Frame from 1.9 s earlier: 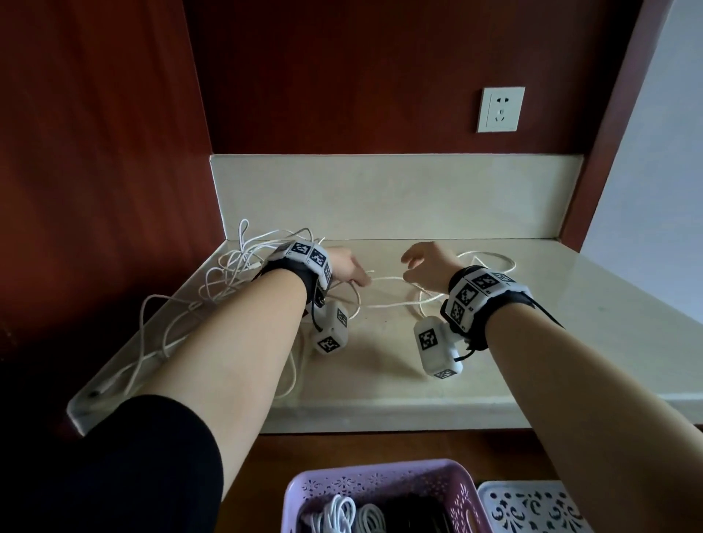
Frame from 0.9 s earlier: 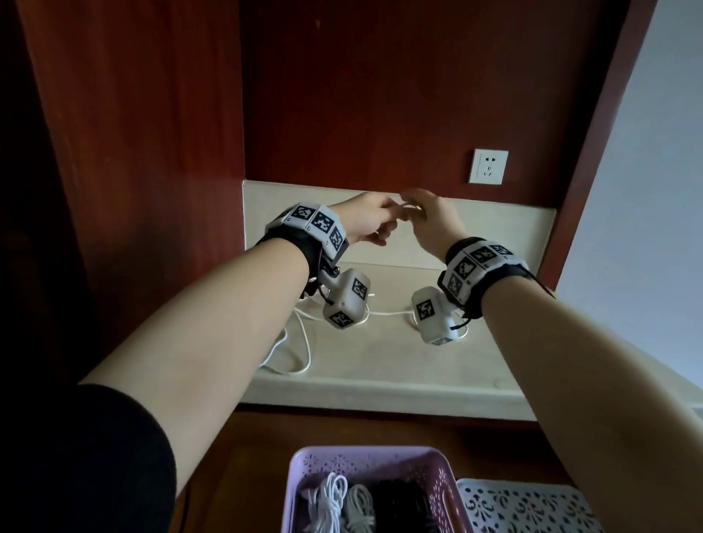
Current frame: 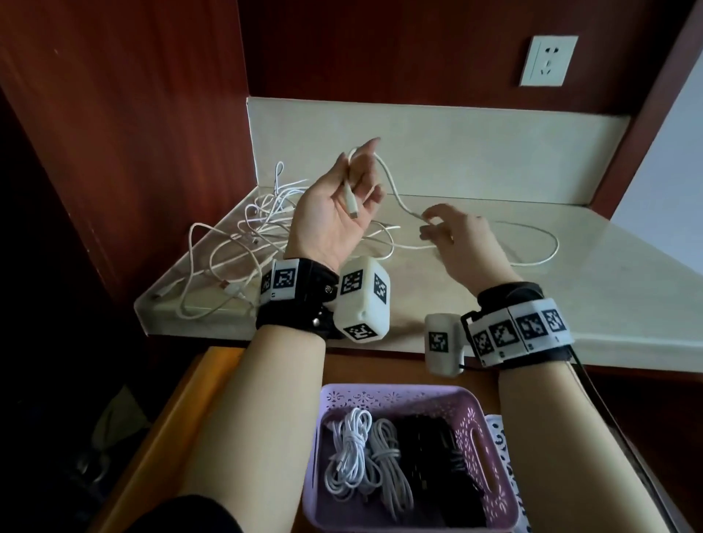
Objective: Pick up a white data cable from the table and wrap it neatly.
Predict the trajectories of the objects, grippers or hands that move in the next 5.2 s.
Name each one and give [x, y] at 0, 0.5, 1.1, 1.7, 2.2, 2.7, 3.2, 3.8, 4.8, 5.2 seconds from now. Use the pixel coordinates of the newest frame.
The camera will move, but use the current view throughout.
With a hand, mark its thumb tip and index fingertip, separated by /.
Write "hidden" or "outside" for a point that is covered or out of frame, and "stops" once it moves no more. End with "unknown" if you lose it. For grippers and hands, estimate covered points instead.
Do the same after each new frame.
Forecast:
thick off-white data cable: [391, 187] [347, 247] [395, 206] [419, 208] [343, 230] [374, 238] [407, 228] [332, 227] [400, 228] [412, 223]
left hand: [348, 158]/[380, 148] [283, 175]/[300, 167] [366, 211]/[365, 229] [407, 199]/[445, 223] [294, 156]/[329, 122] [352, 202]/[359, 193] [404, 204]/[439, 240] [268, 168]/[297, 157] [392, 197]/[405, 254] [413, 225]/[427, 267]
right hand: [427, 224]/[423, 218] [382, 261]/[377, 267] [441, 176]/[439, 179] [448, 178]/[445, 201] [374, 260]/[357, 252] [401, 214]/[424, 224] [430, 185]/[464, 210] [393, 260]/[377, 260] [424, 196]/[458, 215] [429, 188]/[472, 211]

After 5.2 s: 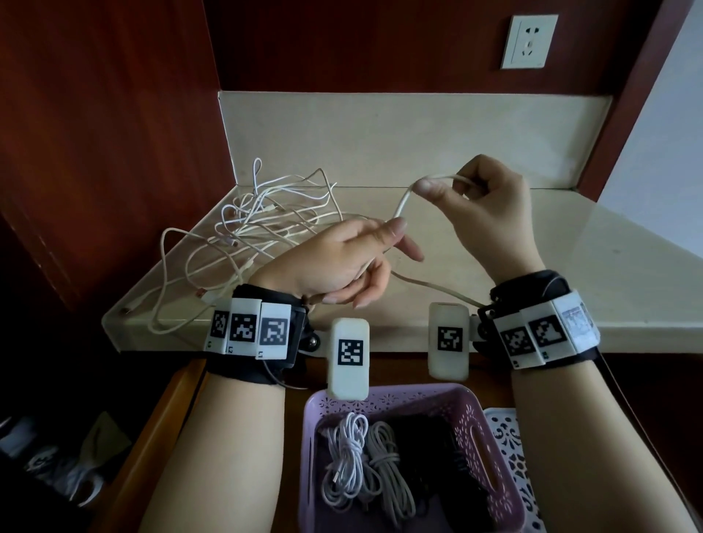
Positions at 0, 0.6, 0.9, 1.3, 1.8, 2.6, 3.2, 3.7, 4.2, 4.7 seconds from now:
thick off-white data cable: [398, 214] [320, 246] [307, 202] [318, 193] [338, 171] [282, 218] [375, 221] [393, 216] [339, 207] [297, 224]
left hand: [399, 217]/[417, 261] [243, 153]/[264, 173] [247, 143]/[264, 166] [255, 133]/[282, 162] [297, 139]/[314, 175] [241, 157]/[241, 146] [377, 214]/[373, 235] [381, 187]/[394, 236] [280, 164]/[305, 181] [241, 180]/[293, 169]
right hand: [413, 175]/[461, 199] [362, 290]/[349, 296] [362, 234]/[357, 257] [391, 310]/[380, 309] [510, 167]/[523, 149] [375, 263]/[376, 270] [395, 209]/[435, 215] [399, 199]/[395, 214] [400, 246]/[391, 236] [406, 245]/[408, 251]

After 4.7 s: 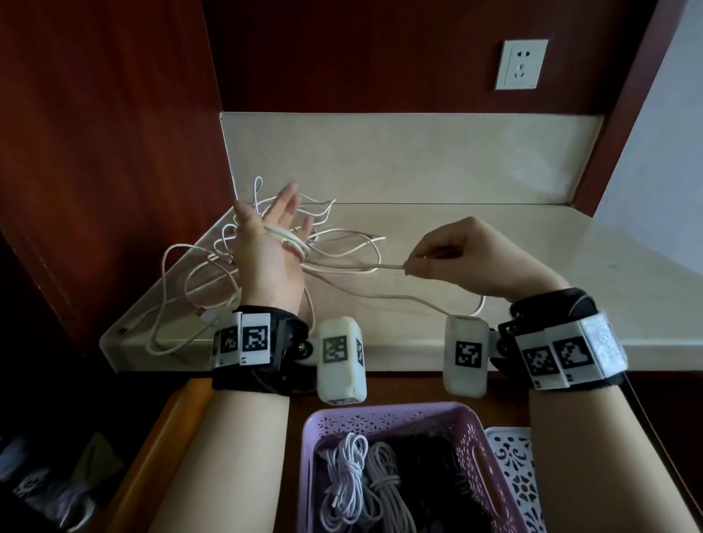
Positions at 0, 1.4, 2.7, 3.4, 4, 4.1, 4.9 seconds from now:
thick off-white data cable: [297, 244] [356, 196] [367, 211] [385, 212] [282, 227] [296, 245] [383, 233]
left hand: [241, 201]/[293, 190] [326, 181]/[332, 214] [352, 203]/[350, 237] [367, 188]/[384, 228] [240, 162]/[270, 156] [275, 169]/[283, 171] [396, 247]/[386, 254]
right hand: [404, 264]/[406, 270] [401, 279]/[418, 298] [434, 234]/[446, 250] [400, 213]/[385, 211] [358, 291]/[338, 288] [378, 283]/[359, 289] [401, 205]/[436, 207]

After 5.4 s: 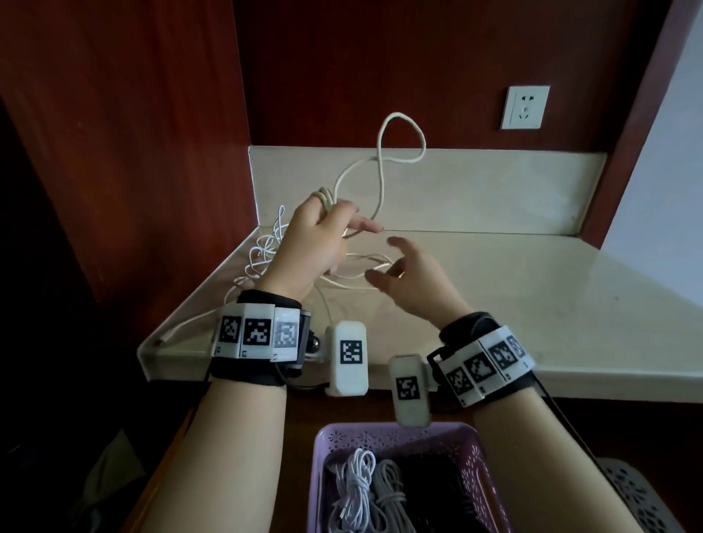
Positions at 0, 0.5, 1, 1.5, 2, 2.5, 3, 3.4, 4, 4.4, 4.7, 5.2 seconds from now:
thick off-white data cable: [338, 192] [273, 131] [244, 50] [284, 100] [304, 174] [322, 228] [293, 187] [331, 200] [269, 164] [285, 213] [321, 230] [356, 263]
thin white USB cable: [267, 247] [267, 247] [327, 226] [405, 247] [355, 248] stops
left hand: [349, 205]/[349, 218] [269, 138]/[285, 151] [213, 88]/[229, 96] [272, 119]/[304, 126] [311, 187]/[314, 190] [329, 243]/[331, 250] [304, 206]/[293, 215] [313, 217]/[315, 219] [269, 187]/[260, 194] [286, 229]/[280, 230] [329, 241]/[336, 250] [349, 253]/[355, 266]
right hand: [365, 271]/[390, 235] [280, 259]/[286, 268] [418, 92]/[414, 86] [413, 131]/[408, 140] [412, 225]/[406, 218] [333, 237]/[329, 256] [384, 239]/[376, 240] [407, 116]/[394, 101] [420, 218]/[412, 220] [422, 209]/[409, 191] [348, 258]/[337, 203] [395, 221]/[390, 219]

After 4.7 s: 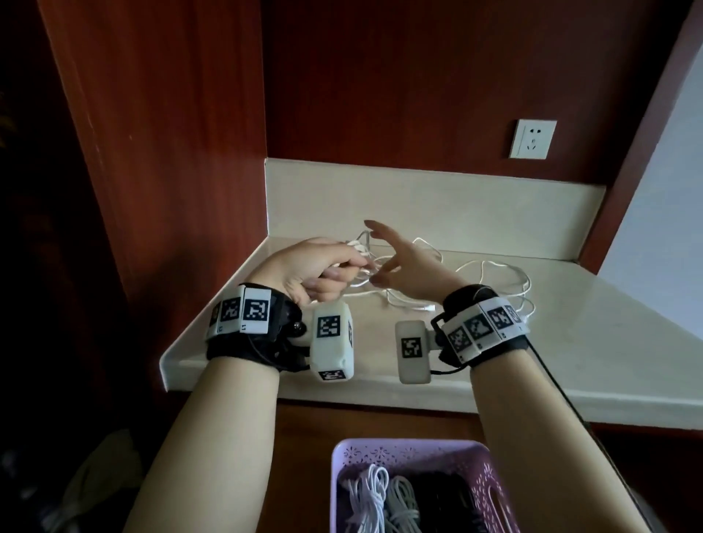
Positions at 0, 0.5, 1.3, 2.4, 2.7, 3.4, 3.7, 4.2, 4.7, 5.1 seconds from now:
thick off-white data cable: [357, 251] [391, 284] [312, 274] [389, 280] [366, 261] [285, 247] [375, 278] [381, 278] [344, 252] [331, 249]
left hand: [362, 261]/[372, 272] [392, 277]/[396, 289] [285, 213]/[287, 232] [401, 273]/[388, 304] [347, 230]/[357, 258] [315, 230]/[315, 263] [378, 276]/[365, 299] [380, 256]/[374, 285] [307, 218]/[327, 240] [287, 219]/[307, 238]
right hand: [373, 277]/[365, 223] [426, 246]/[420, 242] [347, 305]/[326, 290] [402, 243]/[405, 253] [382, 274]/[361, 254] [381, 306]/[383, 306] [402, 263]/[411, 260] [390, 264]/[377, 253] [382, 308]/[380, 314] [430, 251]/[425, 248]

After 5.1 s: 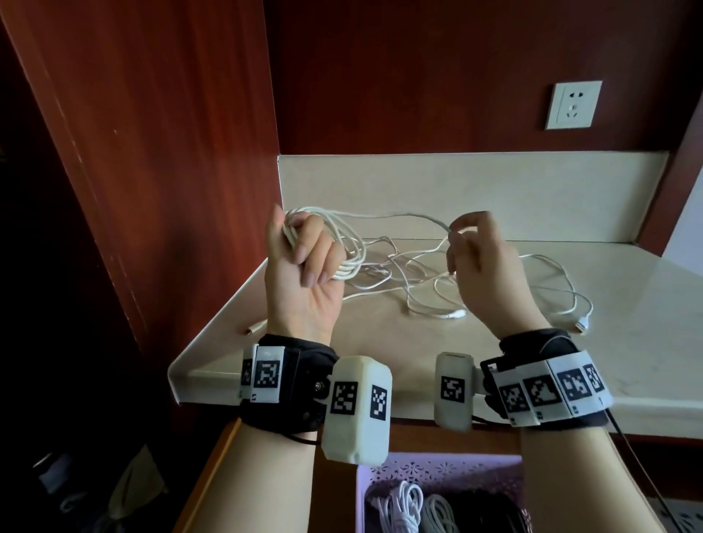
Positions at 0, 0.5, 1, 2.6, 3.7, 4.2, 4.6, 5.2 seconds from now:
thick off-white data cable: [338, 240] [324, 262] [348, 260] [346, 77] [328, 151] [360, 165] [386, 222] [410, 273]
left hand: [286, 207]/[306, 226] [285, 207]/[316, 230] [389, 252]/[380, 276] [339, 76]/[338, 82] [294, 129]/[295, 128] [341, 152]/[346, 156] [407, 197]/[394, 219] [397, 238]/[419, 277]
right hand: [455, 236]/[449, 233] [390, 294]/[372, 290] [408, 302]/[397, 280] [453, 108]/[446, 122] [560, 204]/[573, 200] [502, 162]/[503, 156] [401, 230]/[393, 200] [422, 238]/[412, 243]

